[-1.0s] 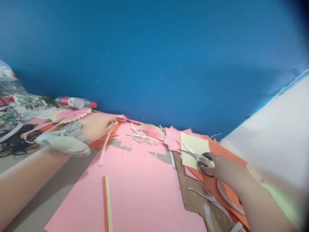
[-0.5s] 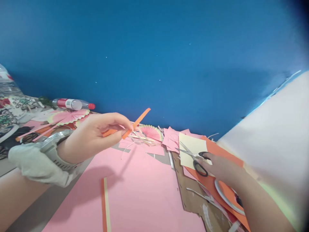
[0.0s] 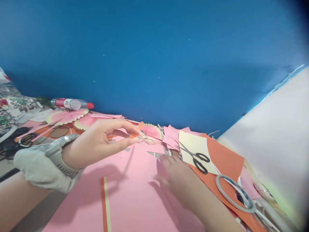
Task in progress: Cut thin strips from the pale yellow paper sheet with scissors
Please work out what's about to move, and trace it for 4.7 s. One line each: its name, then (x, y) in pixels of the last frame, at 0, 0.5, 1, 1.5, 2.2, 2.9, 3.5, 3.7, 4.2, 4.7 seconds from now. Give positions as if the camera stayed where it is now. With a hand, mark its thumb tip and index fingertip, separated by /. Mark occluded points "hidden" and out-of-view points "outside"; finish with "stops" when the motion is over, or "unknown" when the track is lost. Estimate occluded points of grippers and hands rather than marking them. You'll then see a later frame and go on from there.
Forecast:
orange paper strip: (138, 130) (143, 137) (145, 138) (162, 166) (170, 166) (168, 185) (177, 177) (177, 179) (178, 183) (176, 175)
pink sheet with orange and yellow border: (141, 204) (130, 197) (126, 199) (138, 200) stops
left hand: (134, 138)/(139, 134) (136, 143)/(140, 143) (137, 141)/(138, 143) (147, 170)/(145, 178) (145, 161)/(142, 170) (147, 163)/(145, 171) (145, 172)/(146, 176) (144, 173)/(147, 176) (145, 171)/(148, 175) (146, 169)/(149, 174)
right hand: (160, 172)/(162, 158) (135, 202)/(131, 173) (134, 205)/(135, 170) (151, 161)/(149, 170) (163, 160)/(162, 172) (149, 166)/(148, 174) (151, 170)/(153, 178) (151, 171)/(153, 178) (152, 169)/(152, 179) (156, 165)/(157, 177)

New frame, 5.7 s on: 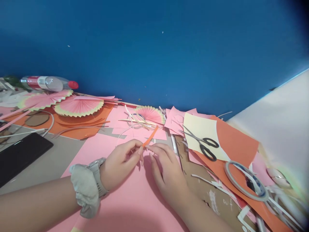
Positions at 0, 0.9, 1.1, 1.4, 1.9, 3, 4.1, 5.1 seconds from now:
left hand: (142, 149)/(144, 156) (142, 149)/(146, 154) (142, 148)/(145, 154) (141, 149)/(145, 155) (142, 148)/(145, 155) (145, 152)/(148, 162) stops
right hand: (153, 156)/(147, 148) (149, 156)/(144, 146) (150, 157)/(144, 146) (150, 159)/(144, 146) (149, 158)/(144, 146) (152, 156)/(146, 156) (153, 157)/(146, 160) (152, 156)/(146, 158)

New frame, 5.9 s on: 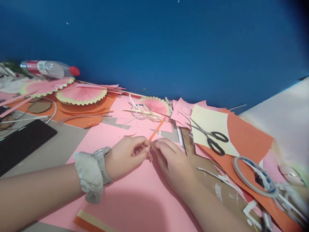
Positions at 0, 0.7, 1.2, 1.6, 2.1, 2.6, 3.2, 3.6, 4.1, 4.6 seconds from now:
left hand: (146, 150)/(151, 154) (149, 147)/(153, 151) (150, 144)/(153, 150) (150, 143)/(153, 150) (149, 145)/(153, 150) (146, 149)/(150, 155) (145, 149)/(150, 155) (148, 146)/(152, 154) (148, 147)/(152, 154) (147, 149)/(151, 154)

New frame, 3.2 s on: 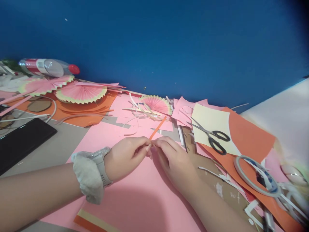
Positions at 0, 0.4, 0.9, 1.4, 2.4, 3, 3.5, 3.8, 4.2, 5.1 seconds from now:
orange paper strip: (158, 128) (158, 127) (158, 128) (158, 129) (160, 131) (169, 135) (171, 136) (173, 132) (178, 131) (161, 122)
white tape backing strip: hidden hidden hidden hidden (152, 139) (155, 139) (155, 141) (153, 136) (151, 136) (114, 82)
left hand: (146, 148)/(151, 154) (149, 145)/(153, 153) (148, 146)/(152, 153) (148, 148)/(152, 153) (150, 140)/(149, 145) (150, 140)/(147, 149) (150, 141)/(149, 150) (147, 139)/(146, 149) (142, 139)/(139, 150) (71, 58)/(89, 80)
right hand: (158, 147)/(152, 150) (159, 147)/(152, 149) (158, 148)/(152, 150) (157, 149)/(152, 150) (169, 139)/(164, 139) (185, 136)/(166, 135) (184, 138)/(164, 136) (184, 132)/(175, 138) (191, 131)/(186, 138) (189, 132)/(180, 136)

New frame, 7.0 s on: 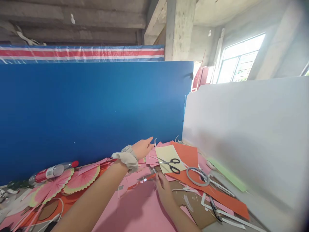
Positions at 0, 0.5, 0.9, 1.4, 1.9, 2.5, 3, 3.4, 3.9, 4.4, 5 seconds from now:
orange paper strip: (144, 180) (149, 177) (136, 197) (128, 205) (132, 198) (160, 192) (166, 193) (186, 195) (169, 199) (146, 222) (145, 218)
pink sheet with orange and yellow border: (139, 217) (139, 217) (139, 217) (139, 217) (139, 217) (139, 217) (139, 217) (139, 217) outside outside outside
curled white paper strip: (127, 184) (127, 184) (127, 184) (124, 197) (138, 218) (159, 225) outside (143, 194) (123, 183) stops
left hand: (155, 146)/(155, 144) (142, 178)/(144, 190) (137, 194)/(137, 205) (111, 202)/(121, 219) (120, 185)/(119, 200) (145, 217)/(146, 220) (158, 230)/outside (133, 195)/(138, 190) outside (139, 222)/outside (142, 228)/outside
right hand: (156, 175)/(156, 183) (155, 178)/(154, 185) (142, 202)/(135, 197) (139, 206)/(133, 192) (140, 193)/(143, 203) (158, 182)/(161, 193) (165, 182)/(169, 192) (188, 175)/(192, 187) (169, 190)/(174, 205) (156, 214)/(160, 226) (150, 193)/(147, 192)

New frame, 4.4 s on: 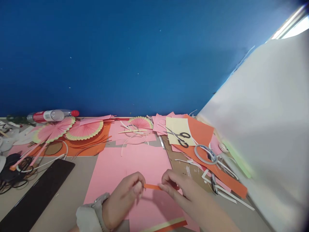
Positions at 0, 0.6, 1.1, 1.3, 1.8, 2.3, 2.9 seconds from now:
orange paper strip: (153, 187) (153, 184) (153, 182) (152, 181) (140, 179) (138, 171) (138, 169)
pink sheet with orange and yellow border: (154, 206) (154, 206) (154, 206) (154, 206) (154, 206) (152, 202) (146, 188)
left hand: (146, 187)/(146, 193) (150, 194)/(140, 204) (145, 183)/(139, 196) (144, 181)/(140, 191) (128, 175)/(131, 175) (135, 219)/(143, 191) (133, 200)/(140, 190)
right hand: (164, 183)/(167, 193) (163, 164)/(156, 160) (154, 176)/(158, 186) (155, 176)/(159, 183) (149, 177)/(151, 187) (138, 169)/(140, 176) (136, 168)/(139, 174)

